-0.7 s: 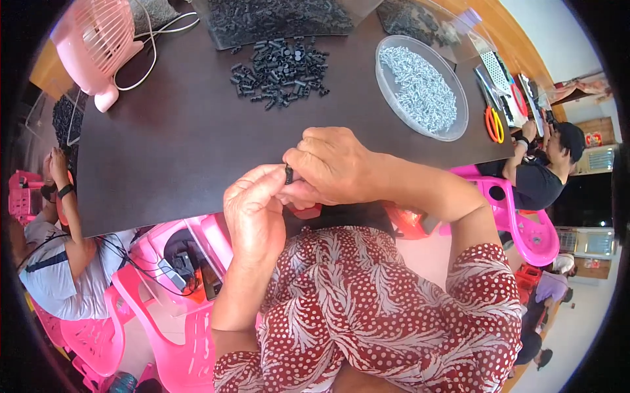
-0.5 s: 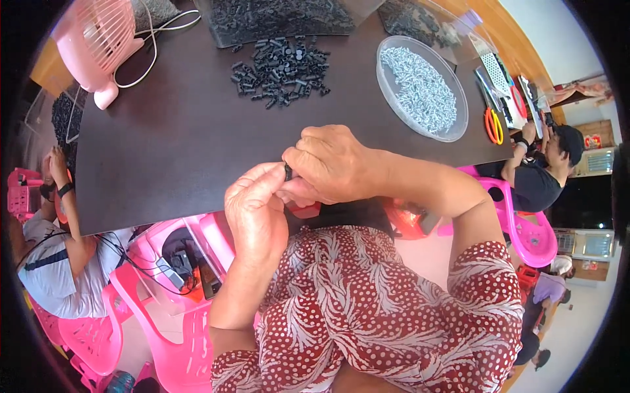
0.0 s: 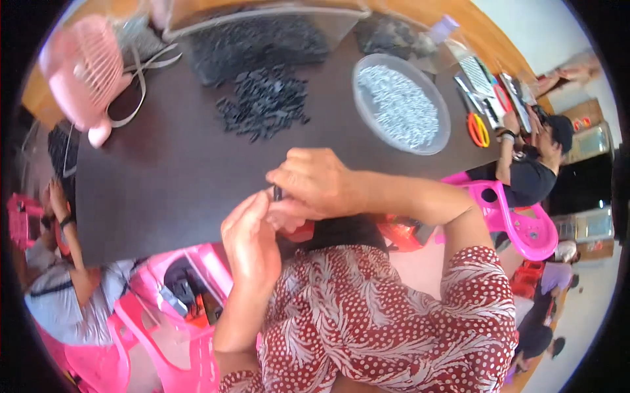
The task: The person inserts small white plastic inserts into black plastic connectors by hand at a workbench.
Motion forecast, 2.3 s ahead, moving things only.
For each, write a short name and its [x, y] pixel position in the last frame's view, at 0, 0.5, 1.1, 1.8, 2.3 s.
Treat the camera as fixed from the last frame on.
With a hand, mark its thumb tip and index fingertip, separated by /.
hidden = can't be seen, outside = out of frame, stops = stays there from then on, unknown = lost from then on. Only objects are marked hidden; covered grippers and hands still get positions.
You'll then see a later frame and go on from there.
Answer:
black plastic connector: hidden hidden hidden [285, 121] [278, 165]
left hand: [261, 194]/[279, 190] [262, 178]/[263, 169] [259, 173]/[259, 163] [265, 174]/[263, 166] [270, 166]/[272, 156]
right hand: [279, 203]/[276, 178] [403, 17]/[404, 11] [400, 18]/[403, 14] [292, 132]/[293, 127] [287, 154]/[284, 158]

